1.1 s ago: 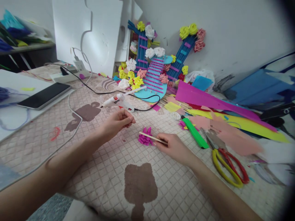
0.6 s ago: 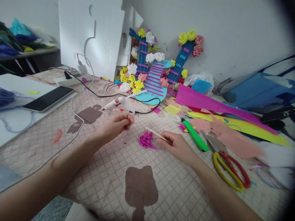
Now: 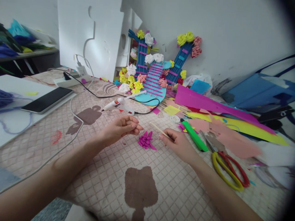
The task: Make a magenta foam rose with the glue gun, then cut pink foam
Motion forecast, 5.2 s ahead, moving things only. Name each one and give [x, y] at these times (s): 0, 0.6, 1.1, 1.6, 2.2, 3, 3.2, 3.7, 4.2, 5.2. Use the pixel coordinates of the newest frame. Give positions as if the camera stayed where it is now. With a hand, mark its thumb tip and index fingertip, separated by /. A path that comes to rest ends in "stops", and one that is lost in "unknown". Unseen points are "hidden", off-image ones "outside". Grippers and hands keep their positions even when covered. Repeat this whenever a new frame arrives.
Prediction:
magenta foam rose: [146, 141] [146, 141] [146, 141] [146, 141] [146, 141] [150, 143] [150, 143] [150, 144] [151, 145] [152, 149]
wooden skewer: [162, 132] [157, 144] [157, 142] [155, 143] [153, 156] [156, 153] [156, 153] [154, 157] [187, 157] [188, 156]
left hand: [138, 125]/[137, 124] [135, 126]/[135, 127] [136, 125]/[133, 131] [136, 126]/[133, 129] [137, 142]/[143, 135] [150, 157]/[152, 155] [150, 157]/[150, 158] [151, 157]/[150, 158] [151, 159]/[153, 158] [151, 158]/[150, 159]
right hand: [160, 136]/[167, 143] [157, 149]/[157, 148] [158, 148]/[157, 147] [160, 146]/[156, 147] [155, 157]/[153, 158] [158, 154]/[158, 155] [158, 156]/[159, 156] [154, 157]/[153, 157] [154, 158]/[152, 157] [156, 160]/[153, 158]

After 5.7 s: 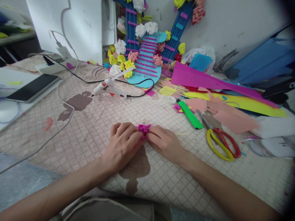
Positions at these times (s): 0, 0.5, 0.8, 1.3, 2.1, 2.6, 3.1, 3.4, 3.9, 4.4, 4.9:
magenta foam rose: [144, 130] [144, 131] [144, 130] [142, 133] [122, 127] [114, 129] stops
wooden skewer: [181, 134] [181, 137] [182, 138] [164, 138] [159, 106] [158, 118] stops
white hot glue gun: [108, 85] [108, 85] [108, 85] [108, 85] [108, 85] [108, 85] [108, 86] [139, 108] [132, 130] stops
left hand: [143, 138]/[143, 138] [142, 137]/[143, 138] [141, 138]/[143, 139] [136, 139]/[140, 138] [113, 134]/[118, 134] [103, 135]/[110, 134] [99, 134]/[109, 135] [99, 134]/[109, 135] [98, 135]/[110, 134] [101, 133]/[109, 134] [104, 132]/[110, 134]
right hand: [148, 139]/[146, 140] [148, 140]/[146, 138] [149, 139]/[147, 139] [170, 141]/[166, 138] [166, 107]/[168, 113] [139, 104]/[141, 110] [116, 99]/[120, 101] [144, 125]/[145, 125] [142, 139]/[147, 142] stops

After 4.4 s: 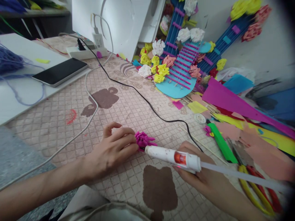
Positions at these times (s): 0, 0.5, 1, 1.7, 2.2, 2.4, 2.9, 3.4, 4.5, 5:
magenta foam rose: [143, 140] [144, 141] [144, 141] [146, 141] [145, 138] [147, 138] [144, 137] [144, 135] [147, 117] [131, 104]
white hot glue gun: [175, 158] [174, 157] [176, 159] [186, 164] [196, 163] [197, 163] [200, 161] [204, 152] [193, 148] [179, 143]
left hand: [135, 148]/[141, 148] [137, 146]/[140, 148] [138, 147]/[141, 147] [139, 146]/[140, 148] [140, 144]/[140, 145] [141, 145]/[139, 142] [141, 142]/[145, 126] [138, 142]/[145, 124] [141, 122]/[150, 98] [130, 113]/[130, 81]
right hand: [176, 164]/[183, 171] [175, 163]/[182, 169] [176, 162]/[184, 170] [180, 167]/[185, 171] [185, 166]/[188, 170] [186, 165]/[189, 170] [187, 164]/[189, 165] [190, 159]/[188, 158] [180, 151]/[182, 153] [175, 148]/[175, 147]

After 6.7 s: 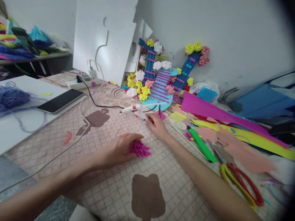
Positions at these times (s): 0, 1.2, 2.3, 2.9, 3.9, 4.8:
magenta foam rose: [139, 149] [143, 154] stops
white hot glue gun: [137, 110] [139, 116] stops
left hand: [136, 154]/[144, 139] [138, 159]/[148, 145] [138, 158]/[147, 143] [140, 159]/[146, 146] [139, 156]/[147, 145] [138, 159]/[146, 141]
right hand: [146, 121]/[143, 117] [145, 125]/[144, 120] [148, 125]/[148, 116] [146, 157]/[144, 143] stops

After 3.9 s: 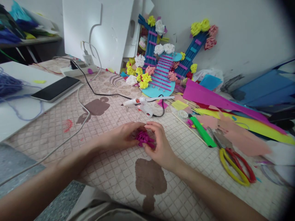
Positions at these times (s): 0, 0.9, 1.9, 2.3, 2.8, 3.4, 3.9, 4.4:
wooden skewer: [189, 129] [189, 129] [189, 129] [189, 129] [181, 121] [155, 146] [152, 149] [149, 150]
left hand: [141, 142]/[148, 131] [140, 145]/[148, 128] [142, 151]/[149, 125] [126, 142]/[146, 124] [138, 133]/[141, 127] [140, 143]/[141, 132] [146, 151]/[148, 151] [145, 151]/[145, 152]
right hand: [147, 144]/[145, 127] [147, 144]/[144, 128] [154, 135]/[150, 127] [167, 127]/[163, 124] [185, 122]/[184, 123] [160, 147]/[157, 146] [156, 149]/[154, 150] [150, 153]/[149, 149]

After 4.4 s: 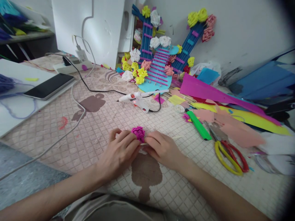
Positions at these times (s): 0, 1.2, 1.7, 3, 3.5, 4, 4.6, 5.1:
magenta foam rose: [139, 133] [137, 135] [137, 136] [137, 138] [137, 138] [138, 138] [137, 139] [131, 140]
wooden skewer: [144, 144] [175, 141] [175, 141] [175, 142] [175, 143] [175, 142] [154, 145] [175, 120]
left hand: [140, 145]/[140, 146] [134, 149]/[140, 147] [136, 148]/[139, 148] [137, 146]/[138, 147] [136, 146]/[138, 147] [136, 146]/[137, 147] [134, 147]/[136, 148] [123, 146]/[128, 147]
right hand: [145, 147]/[145, 144] [143, 148]/[141, 148] [143, 149]/[141, 150] [143, 148]/[140, 147] [144, 148]/[141, 147] [145, 148]/[141, 146] [162, 146]/[159, 146] [178, 123]/[177, 122]

